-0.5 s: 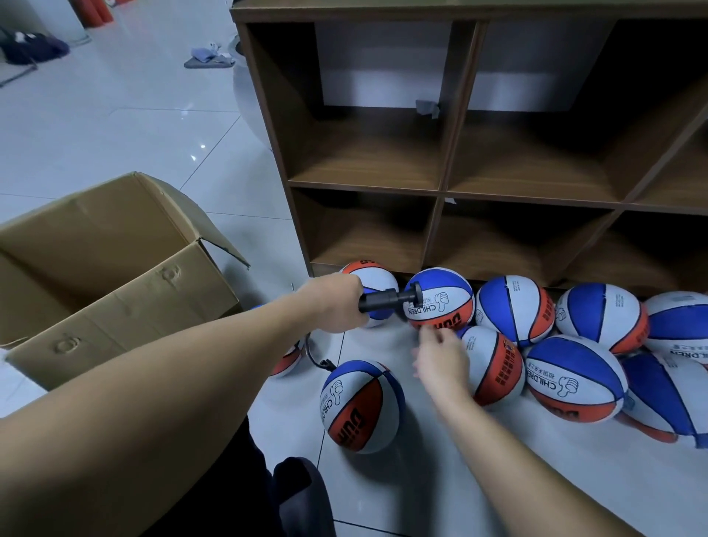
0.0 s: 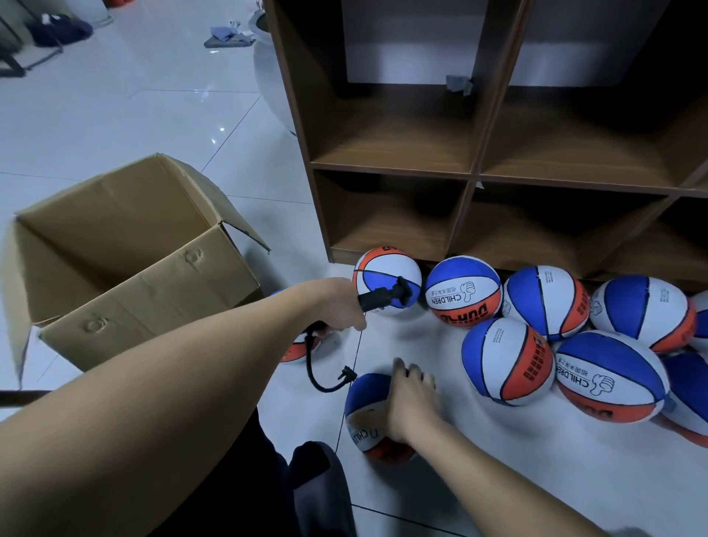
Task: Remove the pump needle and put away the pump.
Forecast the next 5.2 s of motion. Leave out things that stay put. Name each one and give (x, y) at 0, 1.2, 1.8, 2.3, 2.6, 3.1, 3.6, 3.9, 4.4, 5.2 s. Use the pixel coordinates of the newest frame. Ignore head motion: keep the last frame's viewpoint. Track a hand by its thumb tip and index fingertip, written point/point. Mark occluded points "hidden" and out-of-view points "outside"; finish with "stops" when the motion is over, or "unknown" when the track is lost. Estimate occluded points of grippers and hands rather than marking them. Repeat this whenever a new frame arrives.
black hand pump with hose and needle: (368, 301) (390, 331) (395, 331) (400, 339) (364, 282) (385, 329) (393, 339) (393, 340) (393, 328) (393, 215)
blue, white and red basketball: (383, 419) (407, 374) (409, 372) (410, 375) (415, 370) (411, 378) (408, 375) (407, 376) (420, 364) (420, 364)
left hand: (357, 322)/(340, 325) (391, 352)/(386, 342) (398, 345)/(391, 338) (397, 343)/(393, 339) (365, 291)/(357, 288) (383, 343)/(377, 343) (393, 357)/(387, 358) (394, 358)/(389, 358) (402, 355)/(395, 348) (434, 234)/(431, 228)
right hand: (368, 414)/(396, 361) (379, 377)/(406, 332) (390, 381)/(412, 333) (390, 382)/(410, 326) (393, 383)/(419, 322) (406, 349)/(408, 352) (411, 345)/(417, 347) (408, 336)/(416, 342) (417, 310)/(422, 318) (455, 226)/(433, 223)

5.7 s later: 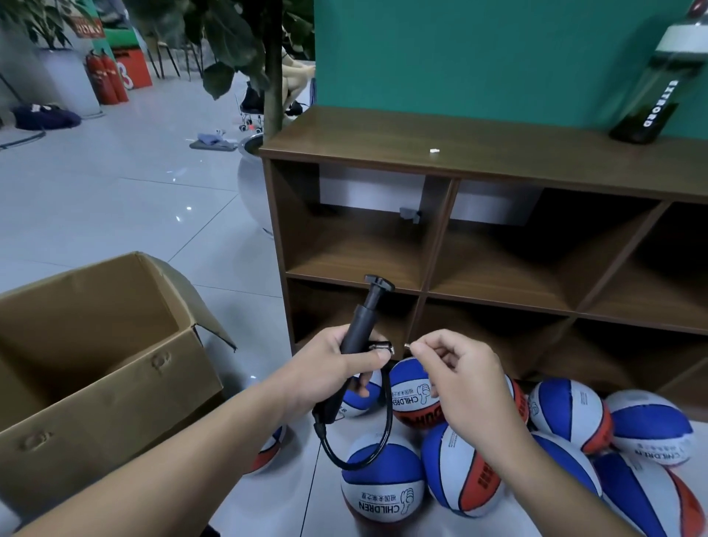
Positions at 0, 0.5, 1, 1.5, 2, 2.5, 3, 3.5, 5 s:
black hand pump with hose and needle: (354, 343) (355, 345) (363, 359) (353, 351) (358, 350) (349, 352) (346, 360) (358, 377) (374, 240)
left hand: (390, 355)/(383, 353) (392, 360)/(386, 357) (396, 379)/(384, 381) (385, 366)/(381, 372) (388, 368)/(384, 371) (382, 365)/(369, 371) (364, 381)/(339, 381) (352, 399)/(345, 381) (348, 280)/(332, 263)
right hand: (417, 344)/(413, 356) (409, 349)/(404, 359) (405, 371)/(400, 379) (368, 390)/(389, 357) (369, 387)/(389, 370) (374, 384)/(394, 378) (392, 378)/(403, 369) (381, 388)/(385, 369) (359, 241)/(378, 260)

